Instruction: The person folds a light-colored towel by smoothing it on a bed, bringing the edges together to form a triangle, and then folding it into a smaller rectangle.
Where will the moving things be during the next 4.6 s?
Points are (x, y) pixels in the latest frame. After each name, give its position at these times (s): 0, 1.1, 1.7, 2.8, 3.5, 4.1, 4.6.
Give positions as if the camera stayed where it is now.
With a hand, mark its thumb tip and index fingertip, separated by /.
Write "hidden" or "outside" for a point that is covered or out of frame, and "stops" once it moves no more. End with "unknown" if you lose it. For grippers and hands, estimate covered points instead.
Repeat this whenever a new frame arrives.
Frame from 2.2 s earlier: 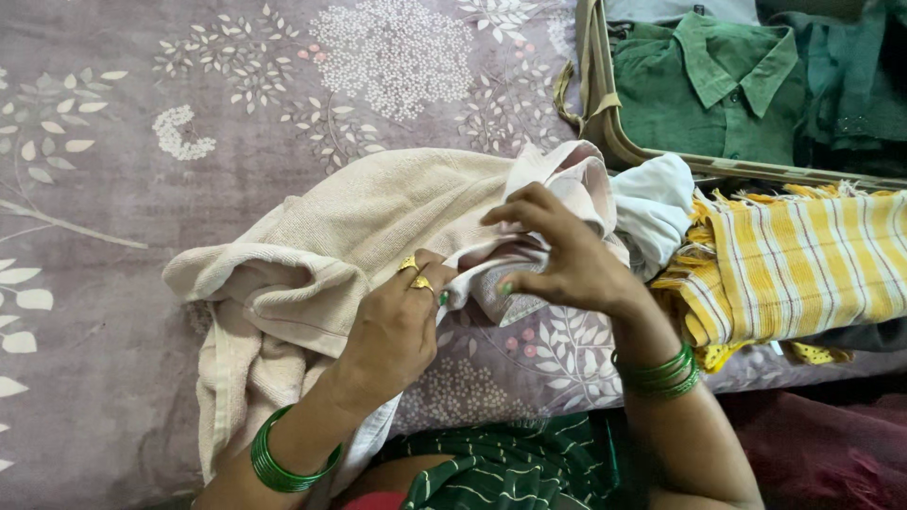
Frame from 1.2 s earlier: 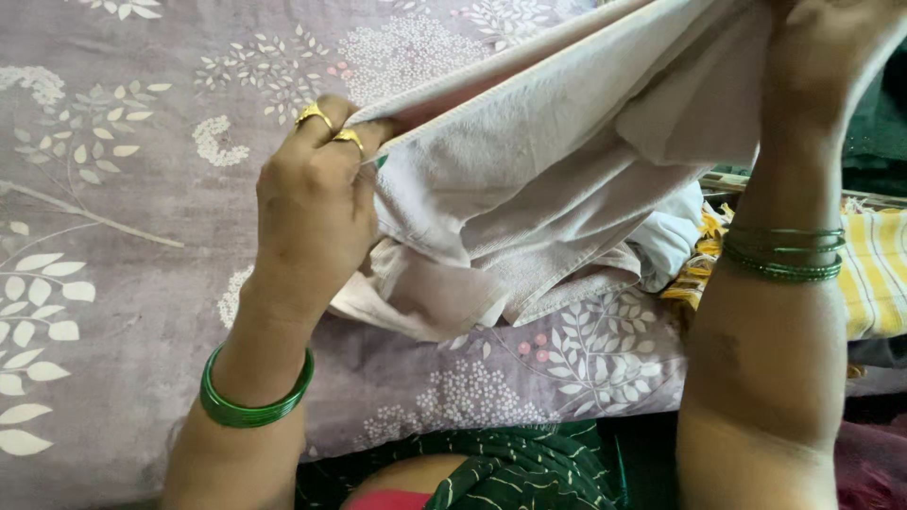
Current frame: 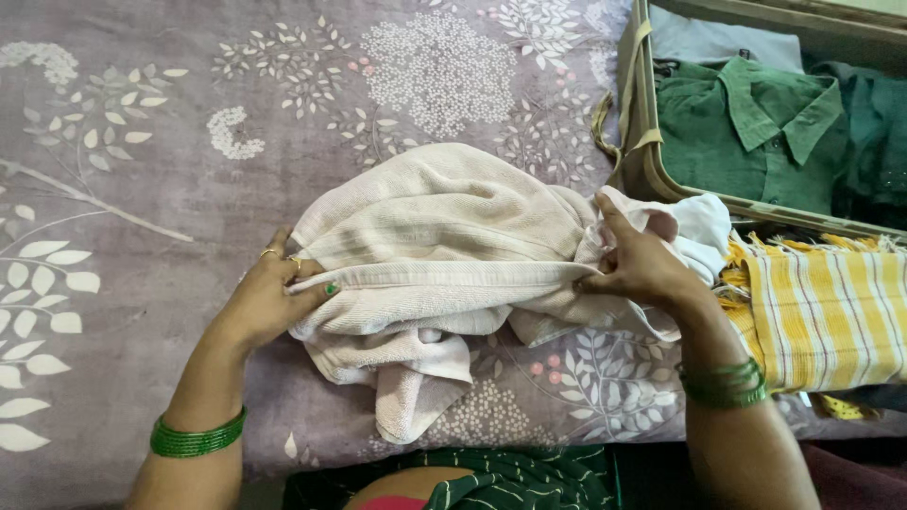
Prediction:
pale pink towel: (439, 262) (297, 37) (397, 151) (409, 134) (424, 138) (425, 131) (420, 138)
left hand: (327, 287)/(328, 266) (176, 29)/outside (351, 309)/(382, 297) (475, 279)/(464, 254) (421, 246)/(424, 236) (386, 197)/(407, 181) (422, 224)/(425, 228)

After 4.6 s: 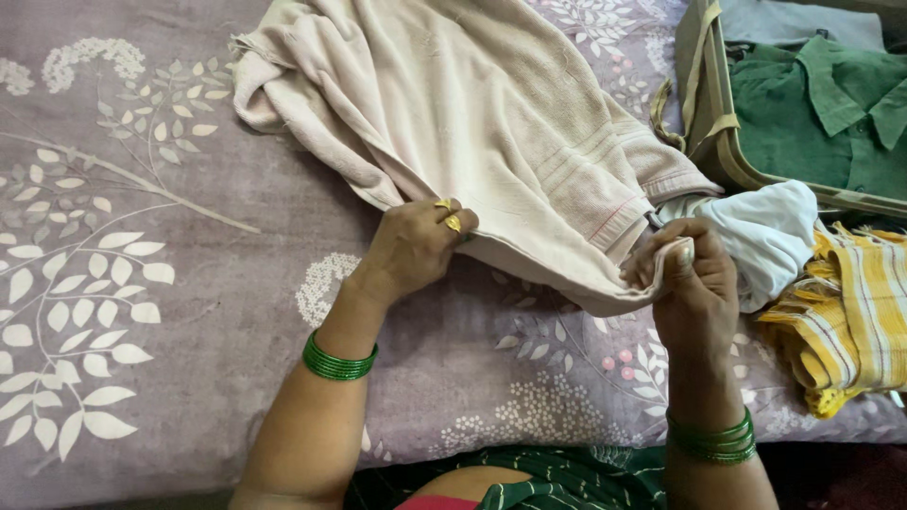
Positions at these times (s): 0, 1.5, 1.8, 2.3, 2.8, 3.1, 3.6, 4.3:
pale pink towel: (461, 135) (482, 154) (481, 157) (466, 167) (465, 166) (464, 167) (467, 165) (503, 159)
left hand: (461, 222)/(464, 226) (368, 211)/(392, 190) (358, 200)/(376, 181) (292, 197)/(297, 174) (282, 179)/(297, 159) (278, 176)/(310, 154) (325, 170)/(351, 170) (478, 235)/(483, 236)
right hand: (673, 250)/(660, 245) (578, 326)/(567, 311) (536, 332)/(526, 317) (503, 351)/(488, 322) (503, 356)/(481, 343) (529, 360)/(503, 338) (512, 355)/(491, 337) (469, 266)/(477, 247)

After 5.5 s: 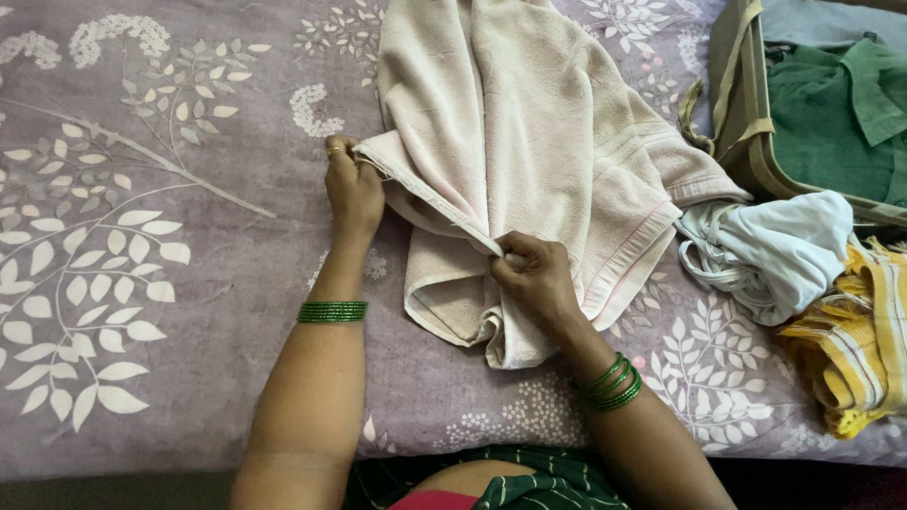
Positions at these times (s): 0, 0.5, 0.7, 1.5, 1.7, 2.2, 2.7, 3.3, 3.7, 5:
pale pink towel: (524, 163) (521, 159) (507, 161) (451, 168) (445, 173) (447, 176) (464, 182) (463, 188) (467, 188) (440, 172)
left hand: (369, 160)/(368, 154) (346, 170)/(348, 148) (315, 159)/(317, 135) (325, 153)/(324, 133) (435, 253)/(447, 232) (426, 306)/(438, 285) (430, 303)/(432, 292) (408, 302)/(413, 298) (423, 326)/(421, 317) (290, 224)/(272, 220)
right hand: (496, 261)/(489, 254) (494, 258)/(489, 252) (481, 255)/(478, 249) (423, 292)/(428, 271) (450, 299)/(446, 263) (685, 320)/(672, 307) (781, 369)/(751, 359) (787, 366)/(758, 359) (789, 365)/(760, 354) (394, 327)/(409, 300)

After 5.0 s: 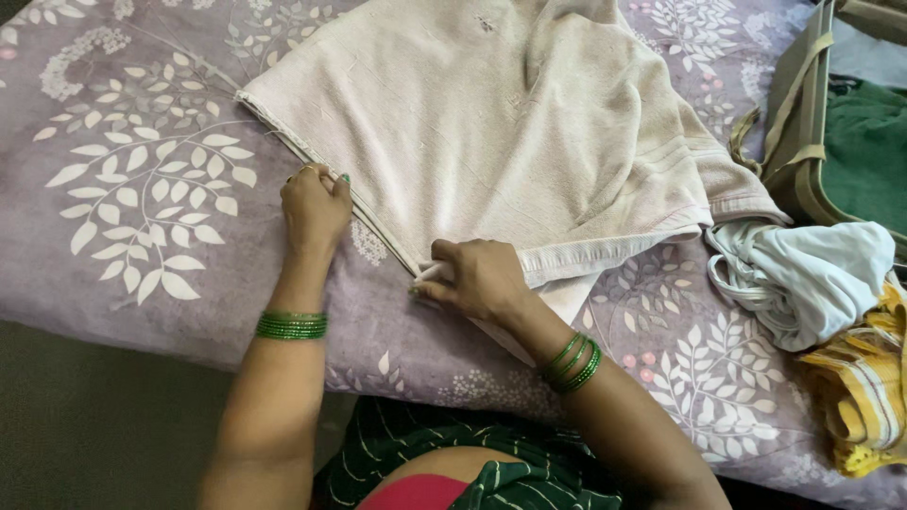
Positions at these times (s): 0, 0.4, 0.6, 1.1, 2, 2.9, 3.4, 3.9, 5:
pale pink towel: (489, 149) (485, 149) (490, 149) (487, 151) (488, 150) (497, 146) (553, 153) (553, 154) (556, 171)
left hand: (343, 180)/(327, 174) (317, 148)/(315, 164) (329, 152)/(320, 174) (322, 156)/(318, 161) (318, 147)/(269, 138) (301, 88)/(282, 72) (461, 126)/(459, 116) (498, 204)/(504, 201) (491, 284)/(496, 265)
right hand: (421, 287)/(439, 266) (417, 275)/(424, 268) (419, 274)/(428, 271) (420, 278)/(428, 275) (408, 286)/(422, 280) (442, 278)/(422, 260) (454, 283)/(432, 257) (512, 242)/(505, 221) (515, 293)/(523, 255)

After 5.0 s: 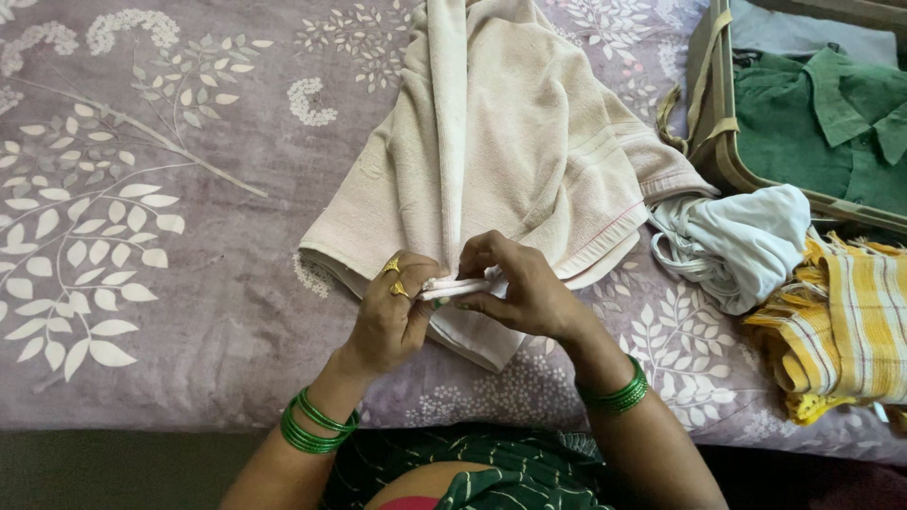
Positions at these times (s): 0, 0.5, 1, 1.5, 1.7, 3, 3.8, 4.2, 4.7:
pale pink towel: (489, 170) (487, 166) (483, 179) (486, 180) (482, 180) (474, 180) (454, 184) (479, 167) (498, 182)
left hand: (442, 289)/(443, 270) (408, 275)/(400, 262) (426, 310)/(416, 301) (420, 311)/(412, 304) (413, 308)/(408, 302) (442, 328)/(435, 319) (400, 299)/(395, 294) (298, 246)/(286, 234) (273, 231)/(279, 220)
right hand: (467, 295)/(469, 256) (523, 275)/(514, 252) (576, 278)/(560, 255) (561, 277)/(552, 253) (581, 255)/(574, 247) (477, 132)/(465, 135) (544, 107)/(533, 104) (596, 179)/(589, 180) (548, 254)/(545, 242)

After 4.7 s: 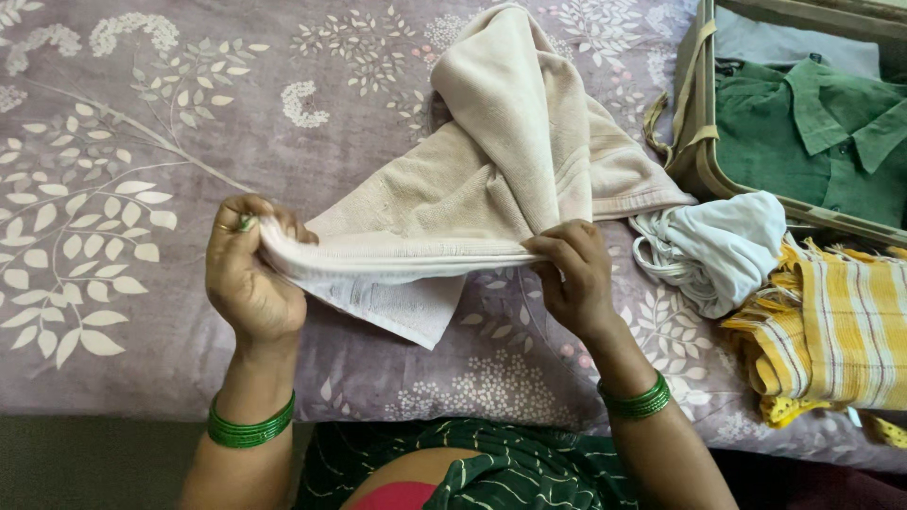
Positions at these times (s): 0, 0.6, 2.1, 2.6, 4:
pale pink towel: (482, 184) (487, 195) (498, 218) (505, 219) (499, 268)
left hand: (264, 228)/(270, 217) (447, 327)/(456, 287) (479, 348)/(498, 340) (460, 338)/(477, 325) (406, 238)/(409, 212)
right hand: (532, 255)/(529, 243) (456, 317)/(457, 307) (634, 203)/(653, 183) (612, 255)/(595, 239) (540, 357)/(535, 327)

